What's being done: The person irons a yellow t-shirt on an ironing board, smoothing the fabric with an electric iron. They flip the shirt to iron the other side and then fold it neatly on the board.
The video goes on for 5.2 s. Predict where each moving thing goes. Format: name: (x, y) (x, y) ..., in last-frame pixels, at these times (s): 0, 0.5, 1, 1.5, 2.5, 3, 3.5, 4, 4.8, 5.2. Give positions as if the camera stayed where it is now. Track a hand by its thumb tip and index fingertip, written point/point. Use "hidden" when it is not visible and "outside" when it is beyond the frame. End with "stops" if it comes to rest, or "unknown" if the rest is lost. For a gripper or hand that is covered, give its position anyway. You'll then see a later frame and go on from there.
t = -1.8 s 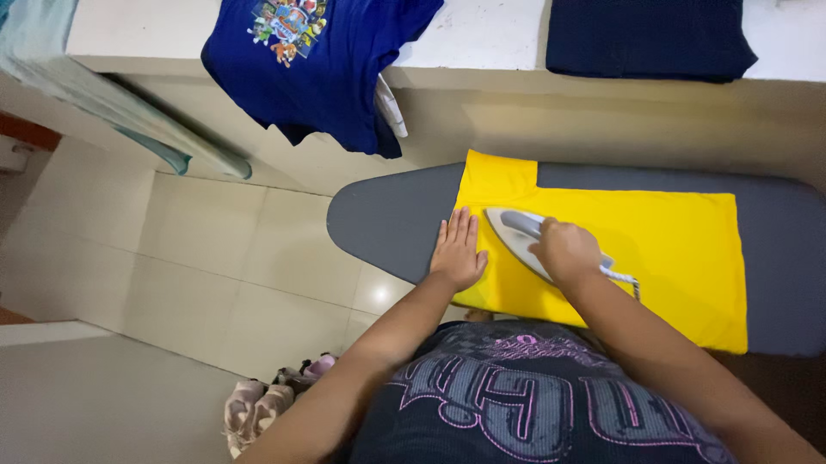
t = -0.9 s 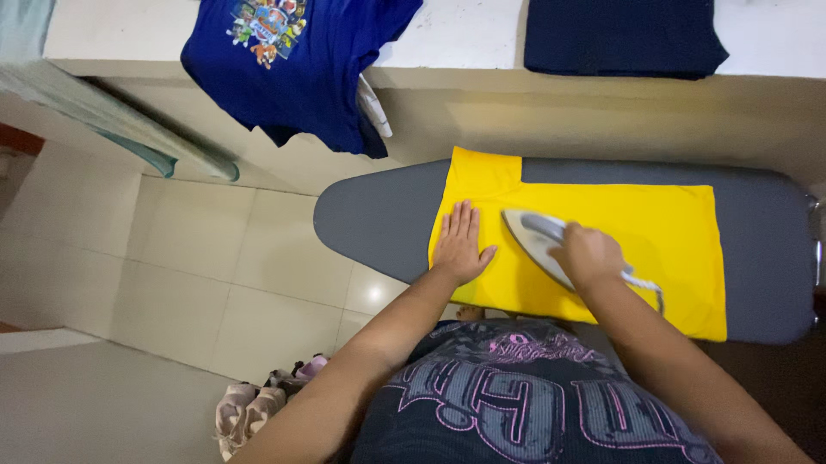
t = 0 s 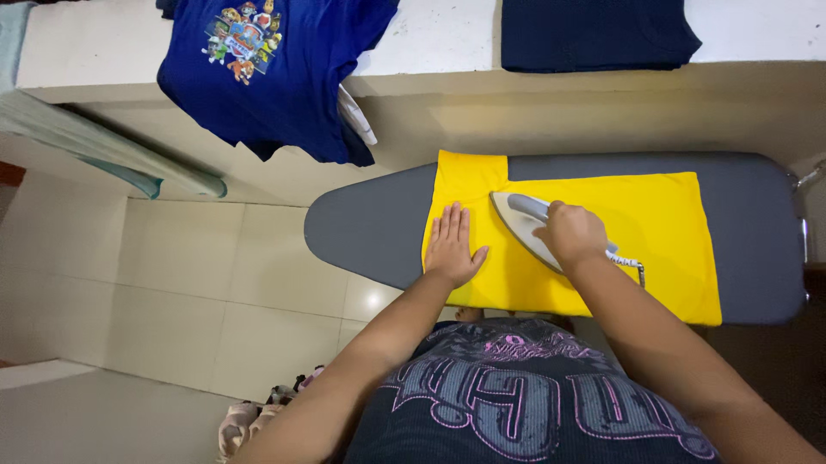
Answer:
white and grey electric iron: (537, 228) (551, 251) (550, 235) (549, 222) (543, 243) (572, 286) (575, 225) (580, 263) (614, 278) (612, 214)
left hand: (485, 248)/(463, 209) (485, 250)/(463, 212) (484, 252)/(468, 213) (483, 252)/(466, 212) (487, 249)/(472, 216) (506, 257)/(490, 216) (506, 262)/(493, 220) (502, 260)/(489, 220) (524, 257)/(507, 216) (522, 258)/(508, 217)
right hand: (536, 235)/(555, 225) (549, 258)/(568, 251) (546, 240)/(569, 232) (545, 224)/(568, 215) (541, 247)/(562, 241) (571, 298)/(593, 293) (571, 231)/(592, 223) (587, 270)/(600, 266) (612, 288)/(636, 285) (606, 217)/(632, 208)

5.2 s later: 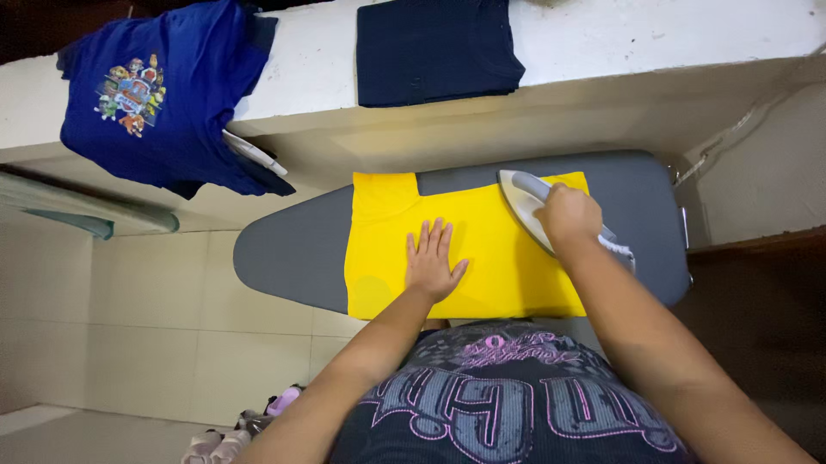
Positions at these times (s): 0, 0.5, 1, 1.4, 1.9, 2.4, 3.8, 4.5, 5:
white and grey electric iron: (539, 210) (544, 217) (548, 236) (591, 249) (589, 229) (601, 230) (599, 271) (692, 225) (692, 225)
yellow t-shirt: (480, 249) (480, 249) (480, 249) (480, 249) (480, 249) (480, 249) (480, 249) (500, 248) (498, 252)
left hand: (465, 263)/(447, 225) (464, 265)/(446, 226) (466, 262)/(446, 226) (492, 254)/(471, 214) (489, 254)/(468, 214) (487, 253)/(468, 213) (478, 250)/(459, 212) (404, 240)/(368, 222) (398, 253)/(402, 234)
right hand: (535, 214)/(557, 203) (538, 224)/(557, 211) (548, 240)/(563, 233) (585, 254)/(606, 246) (582, 234)/(605, 226) (596, 233)/(619, 228) (592, 278)/(614, 273) (582, 238)/(598, 221) (587, 233)/(582, 220)

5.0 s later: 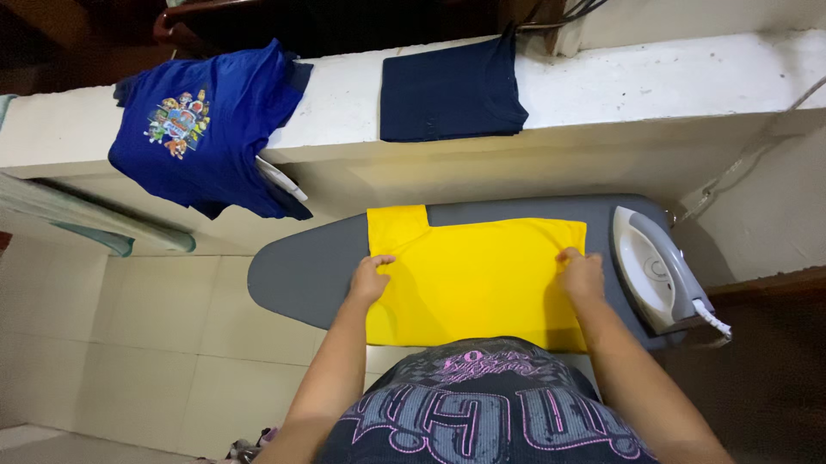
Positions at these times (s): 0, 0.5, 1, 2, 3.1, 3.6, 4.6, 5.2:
yellow t-shirt: (475, 280) (476, 264) (470, 258) (474, 167) (476, 258) (478, 263) (489, 266) (483, 258)
left hand: (385, 278)/(390, 260) (364, 208)/(369, 190) (383, 276)/(346, 265) (336, 189)/(345, 178) (382, 322)/(375, 292) (376, 296)/(375, 283) (372, 238)/(359, 227) (464, 292)/(453, 259)
right hand: (565, 270)/(561, 258) (566, 197)/(569, 185) (562, 281)/(591, 258) (606, 161)/(611, 149) (580, 293)/(578, 292) (562, 291)/(565, 283) (492, 278)/(496, 249) (615, 324)/(623, 319)

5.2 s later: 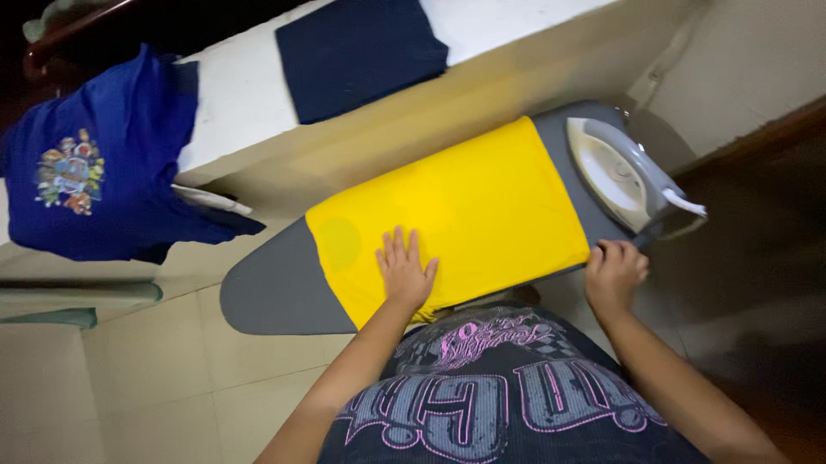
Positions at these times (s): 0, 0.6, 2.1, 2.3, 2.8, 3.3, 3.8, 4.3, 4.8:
white and grey electric iron: (619, 175) (619, 175) (465, 236) (504, 189) (533, 178) (533, 167) (520, 179) (539, 239) (544, 250)
yellow t-shirt: (447, 222) (429, 220) (422, 228) stops
left hand: (437, 262)/(416, 232) (455, 269)/(442, 234) (440, 267)/(401, 235) (441, 267)/(402, 235) (435, 260)/(399, 229) stops
right hand: (593, 250)/(601, 243) (549, 261)/(549, 260) (463, 245)/(474, 224) (503, 192)/(519, 177) (526, 183)/(553, 164) (527, 173)/(552, 152) (519, 187)/(531, 166) (544, 252)/(556, 235) (549, 259)/(559, 241)

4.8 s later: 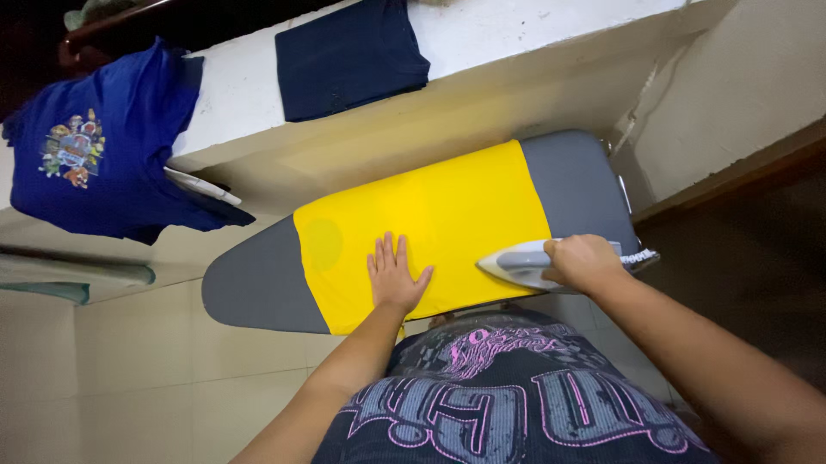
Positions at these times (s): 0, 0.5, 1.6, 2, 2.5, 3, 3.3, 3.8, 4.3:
white and grey electric iron: (539, 264) (536, 257) (536, 206) (535, 180) (516, 198) (527, 262) (525, 266) (514, 242) (525, 208)
left hand: (429, 269)/(399, 236) (430, 268)/(399, 236) (431, 266)/(401, 234) (432, 267)/(403, 234) (431, 269)/(401, 236) (428, 270)/(400, 237) (427, 270)/(399, 238) (426, 273)/(399, 239) (406, 256)/(373, 232)
right hand: (545, 274)/(556, 258) (539, 270)/(555, 253) (535, 210)/(553, 195) (531, 189)/(549, 170) (522, 208)/(529, 188) (535, 271)/(541, 257) (530, 276)/(542, 259) (514, 252)/(528, 238) (519, 214)/(540, 199)

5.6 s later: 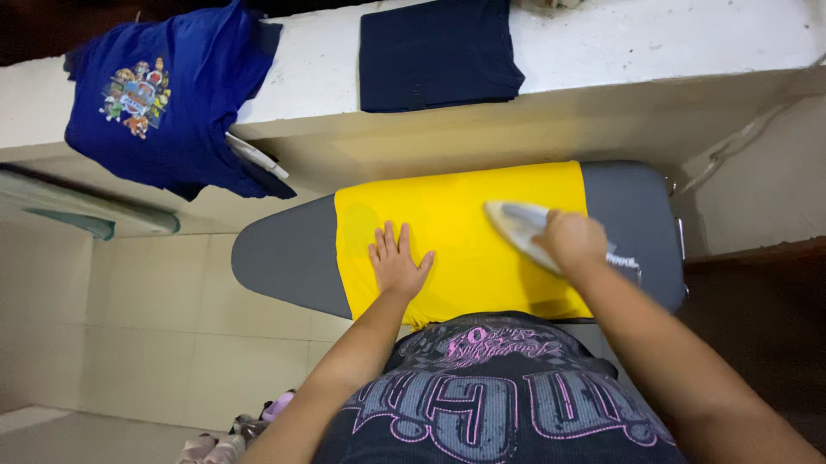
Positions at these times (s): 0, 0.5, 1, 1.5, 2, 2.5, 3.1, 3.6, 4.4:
white and grey electric iron: (536, 236) (515, 268) (490, 220) (475, 219) (487, 217) (475, 221) (465, 216) (436, 220) (475, 222)
yellow t-shirt: (462, 242) (462, 242) (462, 242) (462, 242) (462, 242) (462, 242) (462, 242) (462, 242) (483, 254)
left hand: (432, 255)/(403, 225) (431, 254)/(404, 224) (434, 261)/(412, 226) (432, 260)/(410, 226) (430, 261)/(411, 227) (429, 260)/(409, 227) (396, 253)/(364, 229) (375, 246)/(345, 230) (366, 210)/(364, 211)
right hand: (534, 241)/(553, 227) (513, 266)/(534, 263) (478, 215)/(505, 210) (464, 202)/(467, 173) (480, 198)/(482, 171) (467, 211)/(467, 181) (464, 222)/(477, 207) (434, 227)/(446, 207) (472, 229)/(490, 209)

